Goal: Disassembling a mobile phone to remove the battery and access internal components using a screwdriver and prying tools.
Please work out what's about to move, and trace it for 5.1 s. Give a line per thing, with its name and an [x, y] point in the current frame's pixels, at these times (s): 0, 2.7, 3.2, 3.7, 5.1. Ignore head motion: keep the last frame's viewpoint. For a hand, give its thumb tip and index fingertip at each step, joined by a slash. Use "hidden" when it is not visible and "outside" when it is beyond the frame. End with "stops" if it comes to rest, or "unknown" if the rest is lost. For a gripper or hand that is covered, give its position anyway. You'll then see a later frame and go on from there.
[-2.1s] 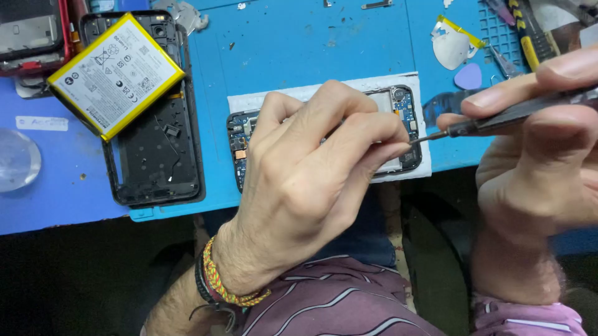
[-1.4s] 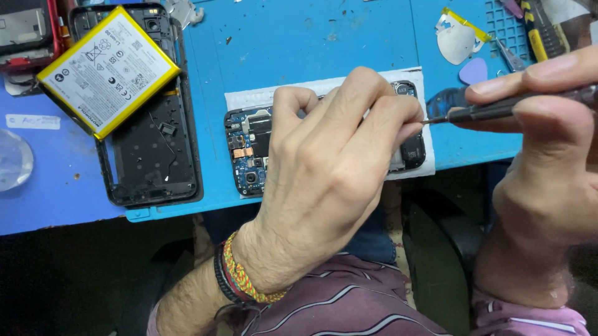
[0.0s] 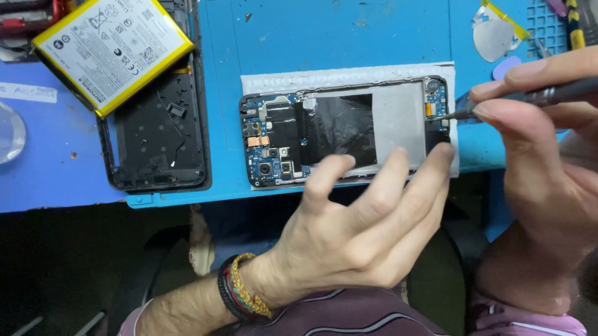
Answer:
black precision screwdriver: [528, 100] [512, 105] [515, 104] [507, 106] [507, 106]
left hand: [432, 206]/[443, 172] [440, 176]/[441, 160] [440, 177]/[440, 163] [436, 179]/[438, 162] [433, 183]/[436, 160]
right hand: [500, 85]/[497, 104] [559, 102]/[534, 112] [526, 103]/[511, 101] [535, 102]/[502, 103] [541, 98]/[510, 92]

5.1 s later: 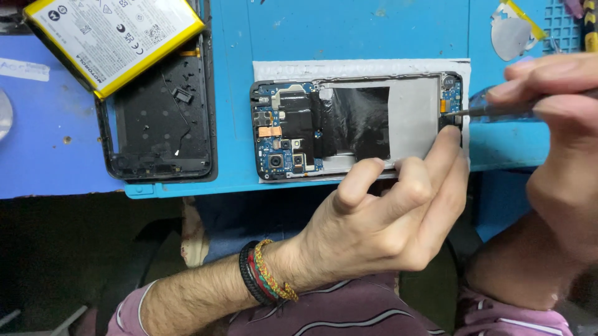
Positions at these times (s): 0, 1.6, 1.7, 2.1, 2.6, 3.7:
black graphite film flap: [356, 122] [356, 122] [356, 122] [356, 122] [347, 122] [282, 129]
left hand: [453, 183]/[454, 160] [303, 275]/[317, 255] [290, 261]/[304, 246] [297, 265]/[310, 254] [301, 272]/[313, 262] [254, 327]/[280, 298]

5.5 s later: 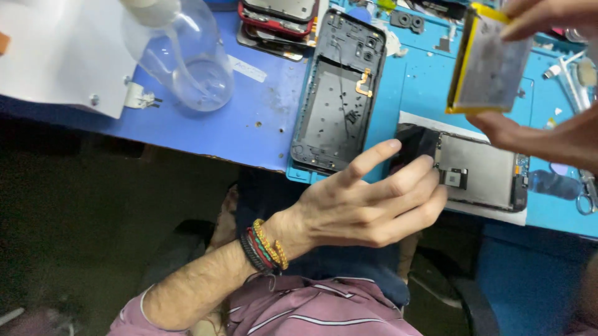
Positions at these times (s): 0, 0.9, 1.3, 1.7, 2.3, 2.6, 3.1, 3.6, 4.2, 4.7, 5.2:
yellow-edged Motorola battery: [491, 62] [505, 262] [513, 275] [550, 234] [504, 190] [495, 186] [490, 189] [488, 191] stops
black graphite film flap: [414, 146] [486, 159] [486, 159] [486, 159] [445, 146] [430, 133] [418, 131] [413, 131] [408, 130] [408, 129] [404, 133]
left hand: [431, 199]/[437, 191] [493, 235]/[487, 229] [476, 232]/[496, 243] [529, 207]/[532, 203] [457, 164]/[444, 171] [462, 170]/[467, 150] [463, 177]/[452, 141] [461, 176]/[447, 137] [457, 167]/[440, 140] stops
right hand: [504, 124]/[519, 44] [502, 308]/[499, 239] [528, 329]/[511, 246] [533, 271]/[536, 219] [506, 234]/[506, 169] [493, 231]/[490, 163] [493, 235]/[482, 167] [489, 237]/[484, 170] [490, 238]/[481, 172] [491, 241]/[482, 176] [493, 243]/[481, 175]

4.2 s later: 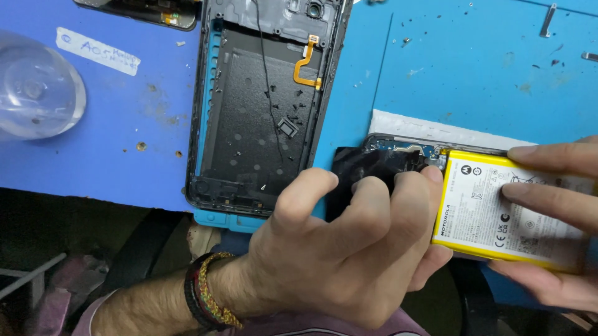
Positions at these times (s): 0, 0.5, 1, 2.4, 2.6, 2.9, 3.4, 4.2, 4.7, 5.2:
yellow-edged Motorola battery: [513, 211] [514, 215] [515, 209] hidden hidden hidden [516, 206] [515, 203] [512, 206] [507, 200]
black graphite film flap: [363, 169] [361, 169] [358, 169] [356, 169] [357, 171] [359, 173] [355, 171] [349, 166] [348, 169] [358, 174]
left hand: [444, 247]/[430, 173] [449, 253]/[430, 176] [455, 230]/[428, 179] [456, 256]/[424, 187] [449, 245]/[427, 187] [461, 263]/[433, 178] [458, 256]/[427, 184] [469, 256]/[430, 179] [478, 255]/[428, 198] [492, 273]/[429, 175]

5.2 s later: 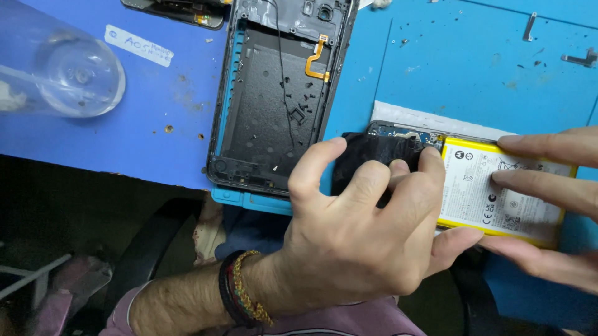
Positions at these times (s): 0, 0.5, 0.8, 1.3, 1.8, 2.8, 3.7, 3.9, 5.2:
yellow-edged Motorola battery: [503, 192] [497, 187] [495, 188] [489, 186] [493, 184] [491, 183] [486, 192] stops
black graphite film flap: [367, 154] [374, 153] [380, 150] [374, 147] [381, 152] [355, 151] [382, 164] stops
left hand: [481, 230]/[429, 156] [461, 224]/[434, 164] [471, 228]/[436, 168] [399, 246]/[431, 159] [393, 245]/[428, 164] [409, 252]/[423, 172] [284, 214]/[191, 81] [326, 195]/[205, 37] [292, 175]/[202, 37]
right hand: [497, 252]/[499, 168] [491, 251]/[500, 169] [488, 247]/[497, 171] [483, 247]/[499, 172] [482, 247]/[508, 182] [488, 260]/[517, 168] [386, 93]/[384, 73] [328, 94]/[301, 64] [324, 93]/[304, 70]

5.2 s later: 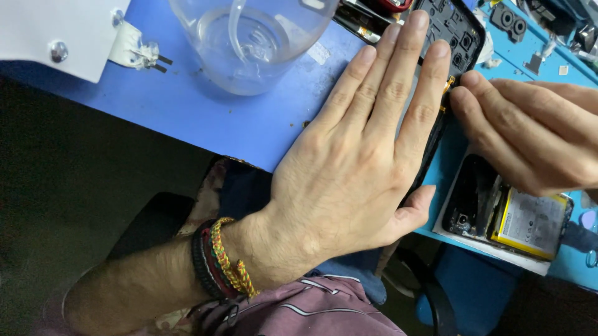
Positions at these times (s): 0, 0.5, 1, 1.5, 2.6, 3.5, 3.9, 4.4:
orange flex cable with side button: [448, 91] [447, 93] hidden hidden [582, 221] outside [597, 250] outside
left hand: [424, 181]/[444, 46] [426, 179]/[443, 46] [427, 182]/[443, 46] [429, 180]/[445, 45] outside outside outside outside
right hand: [468, 116]/[454, 93] [466, 109]/[456, 90] [464, 123]/[456, 97] [490, 117]/[466, 92] [591, 243]/outside outside/[597, 236] [577, 247]/outside outside

